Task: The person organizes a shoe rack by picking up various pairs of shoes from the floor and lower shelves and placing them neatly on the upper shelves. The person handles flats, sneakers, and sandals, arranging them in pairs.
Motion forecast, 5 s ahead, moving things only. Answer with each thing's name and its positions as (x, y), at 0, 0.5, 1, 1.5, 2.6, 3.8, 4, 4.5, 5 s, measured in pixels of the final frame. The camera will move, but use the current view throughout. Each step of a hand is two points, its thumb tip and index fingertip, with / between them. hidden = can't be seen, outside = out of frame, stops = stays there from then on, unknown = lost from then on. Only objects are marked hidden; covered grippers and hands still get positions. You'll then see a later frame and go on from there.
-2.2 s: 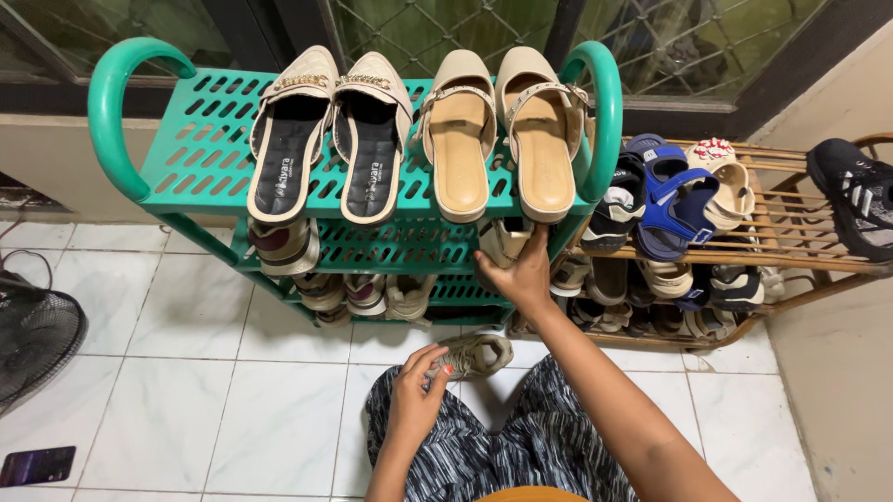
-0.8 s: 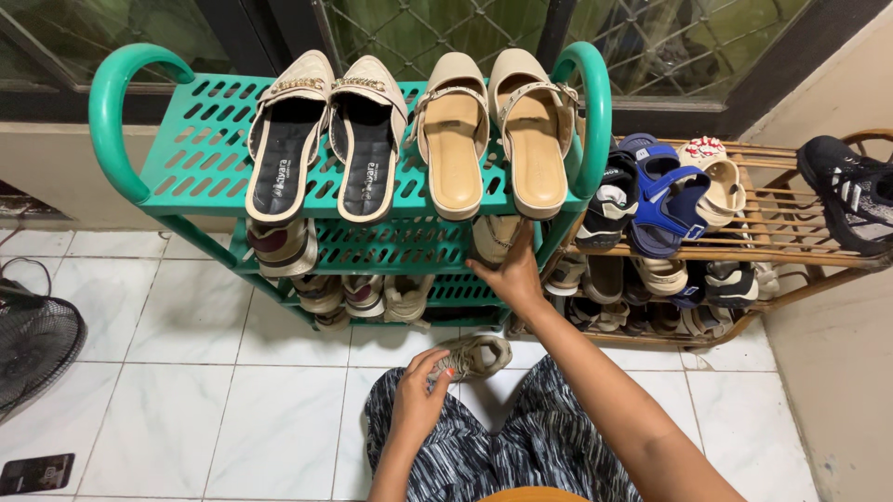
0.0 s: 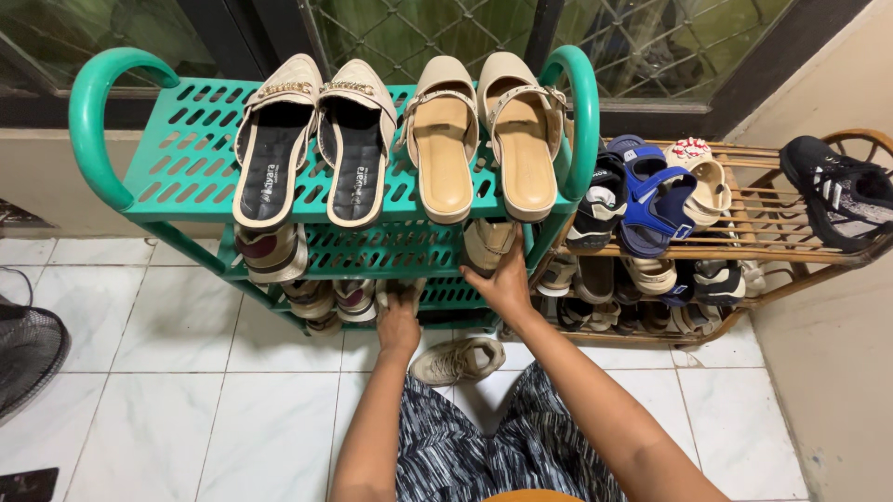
beige high-top lace-up boot: hidden hidden hidden hidden (425, 335) (374, 332) (369, 341) (369, 360) (406, 374)
beige low-top sneaker: (400, 294) (403, 323) (307, 423) (329, 386) (338, 392) stops
left hand: (414, 320)/(410, 288) (400, 366)/(385, 342) (324, 432)/(310, 419) (357, 414)/(345, 400) (419, 342)/(412, 332) (367, 326)/(369, 327) (357, 334)/(359, 335) (344, 370)/(352, 373) (385, 385)/(396, 392)
right hand: (461, 270)/(523, 222) (460, 271)/(520, 223) (462, 269)/(518, 221) (465, 263)/(507, 224) (463, 269)/(491, 244) (464, 267)/(517, 223) (464, 268)/(515, 224) (467, 268)/(519, 222) (408, 450)/(411, 358)

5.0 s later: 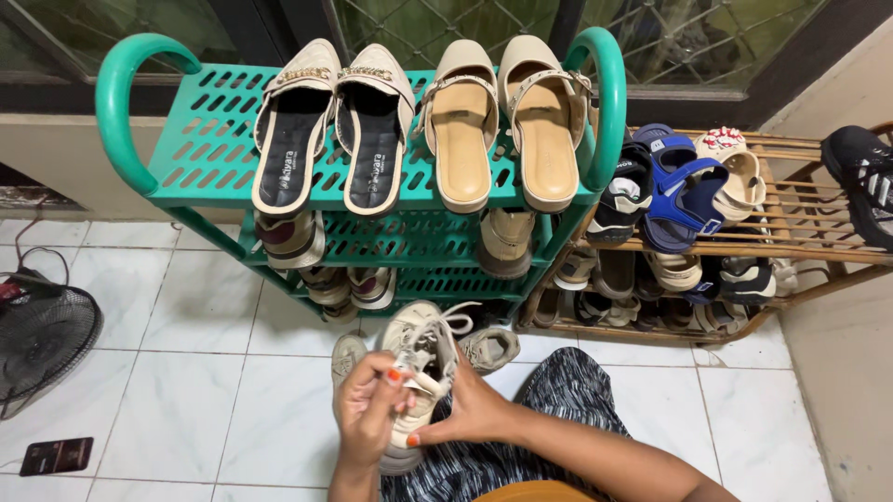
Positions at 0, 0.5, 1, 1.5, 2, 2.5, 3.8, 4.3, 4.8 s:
beige high-top lace-up boot: (505, 241) (505, 241) (505, 241) (505, 241) (508, 228) (510, 226) (533, 353) (516, 314) (494, 299)
beige high-top lace-up boot: (417, 365) (431, 305) (434, 279) (429, 273) (430, 262) (431, 257) (423, 393) (432, 328) (437, 302)
left hand: (395, 375)/(407, 383) (431, 389)/(434, 394) (419, 346)/(393, 317) (443, 330)/(405, 303) (445, 306)/(407, 286) (449, 294)/(406, 271) (419, 454)/(392, 436) (436, 364)/(420, 355) (451, 333)/(420, 319)
right hand: (418, 440)/(423, 348) (424, 385)/(454, 285) (426, 331)/(441, 261) (461, 316)/(466, 267) (478, 248)/(539, 204) (484, 243)/(534, 201) (533, 410)/(556, 363) (516, 352)/(528, 332) (482, 331)/(509, 300)

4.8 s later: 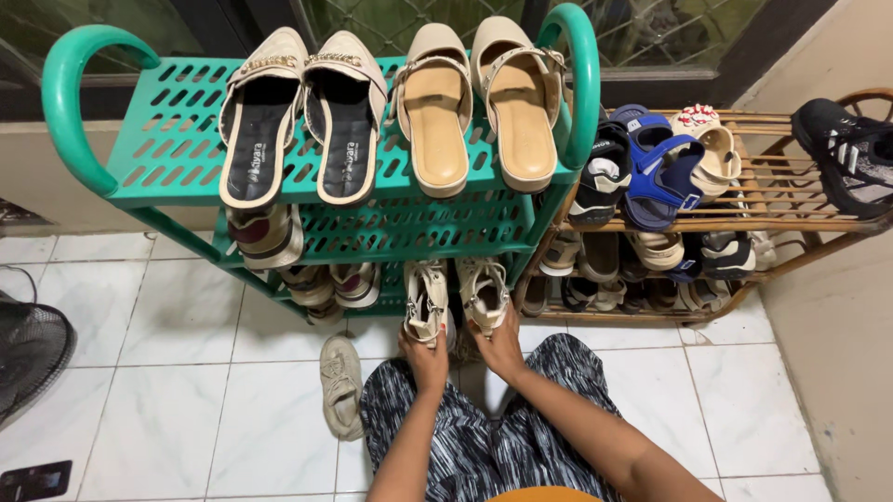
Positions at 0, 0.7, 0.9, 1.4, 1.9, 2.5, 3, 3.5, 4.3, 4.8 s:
beige high-top lace-up boot: (483, 293) (488, 287) (486, 284) (485, 281) (484, 273) stops
beige high-top lace-up boot: (427, 300) (429, 294) (427, 291) (431, 287) (436, 276) (432, 280) stops
left hand: (442, 330)/(410, 318) (446, 322)/(429, 310) (441, 320)/(426, 309) (433, 307)/(425, 296) (458, 290)/(419, 269) (440, 277)/(423, 268) (444, 276)/(419, 266) (441, 276)/(418, 264) (436, 275)/(416, 262) (431, 270)/(417, 258)
right hand: (472, 326)/(498, 295) (476, 311)/(487, 291) (484, 311)/(493, 294) (490, 285)/(495, 273) (477, 285)/(502, 263) (481, 272)/(498, 269) (485, 268)/(499, 258) (476, 264)/(492, 257) (476, 271)/(499, 255) (474, 260)/(500, 249)

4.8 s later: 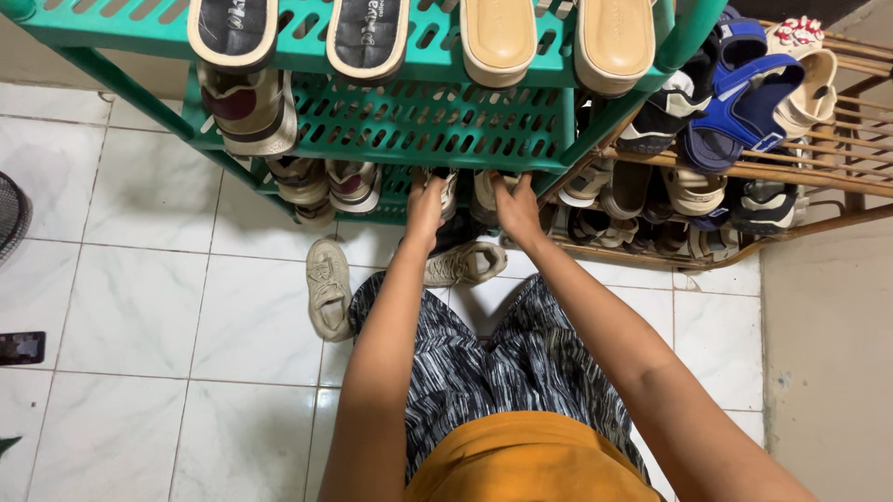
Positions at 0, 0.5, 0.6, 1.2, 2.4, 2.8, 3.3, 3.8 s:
black sneaker with white sole: (300, 181) (300, 181) (300, 181) (300, 181) (306, 181) (300, 184) (296, 237) (300, 320)
left hand: (442, 178)/(424, 161) (438, 177)/(443, 179) (440, 176)/(445, 182) (457, 175)/(424, 160) (309, 199)/(294, 173) (318, 204)/(290, 186) (309, 298)/(283, 295) (308, 361)/(287, 365)
right hand: (493, 172)/(522, 163) (493, 174)/(510, 171) (492, 172)/(509, 163) (497, 184)/(518, 165) (497, 187)/(522, 161) (497, 188)/(523, 160) (493, 191)/(525, 163) (490, 196)/(529, 161)

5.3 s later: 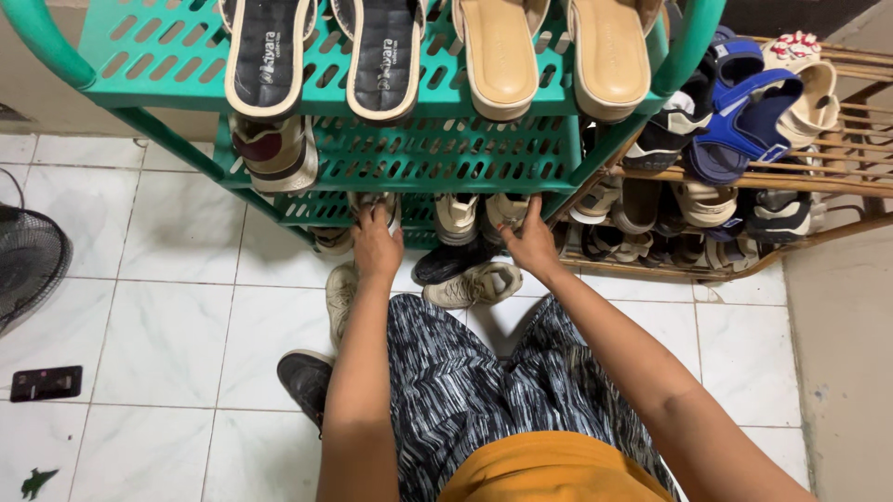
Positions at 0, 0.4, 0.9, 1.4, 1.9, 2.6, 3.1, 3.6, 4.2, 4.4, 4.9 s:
cream and maroon sneaker: (374, 212) (376, 233) (403, 294) (443, 305) (468, 319) (483, 301) (459, 315) (472, 319) (464, 316) (455, 303) (409, 246)
cream and maroon sneaker: (275, 153) (275, 153) (275, 153) (275, 153) (270, 151) (330, 277) (326, 261) (322, 218) stops
left hand: (397, 233)/(381, 202) (381, 263)/(375, 249) (432, 339)/(426, 325) (328, 250)/(297, 233) (302, 156)/(242, 125) (297, 333)/(273, 316) (323, 298)/(304, 289) (329, 217)/(308, 208) (337, 218)/(307, 202) (370, 249)/(339, 226) (412, 296)/(402, 259)
right hand: (503, 229)/(537, 188) (490, 271)/(507, 236) (422, 368)/(410, 299) (464, 390)/(478, 341) (494, 410)/(512, 356) (506, 392)/(520, 341) (484, 389)/(495, 345) (492, 395)/(508, 350) (486, 390)/(499, 346) (472, 374)/(484, 330) (416, 302)/(426, 265)

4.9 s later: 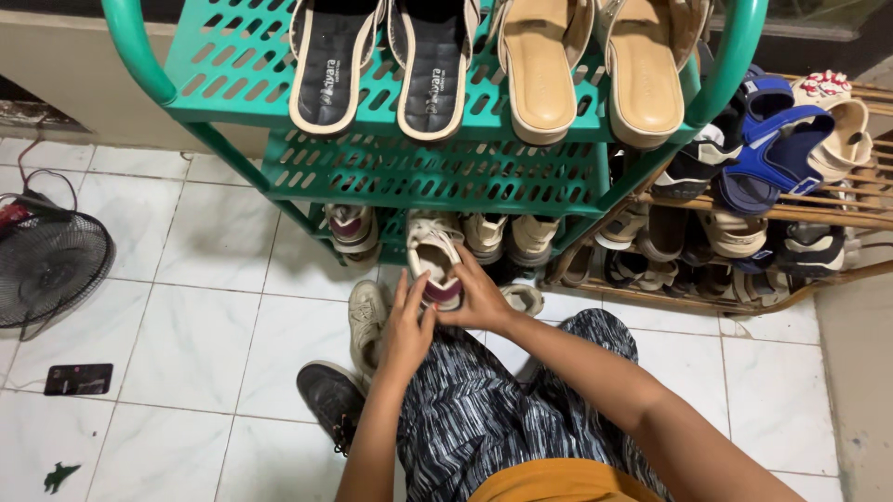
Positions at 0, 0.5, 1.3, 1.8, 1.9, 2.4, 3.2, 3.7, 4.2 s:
cream and maroon sneaker: (435, 259) (425, 248) (423, 232) (411, 234) stops
left hand: (436, 307)/(428, 271) (423, 283)/(419, 265) (421, 238)/(418, 221) (404, 238)/(404, 222) (400, 237)/(401, 223) (409, 240)/(404, 225) (376, 234)/(356, 218) (360, 230)/(353, 217) (386, 224)/(365, 202)
right hand: (439, 314)/(451, 278) (438, 300)/(433, 259) (497, 239)/(507, 206) (507, 234)/(522, 189) (507, 234)/(522, 189) (502, 238)/(522, 189) (495, 244)/(523, 189) stops

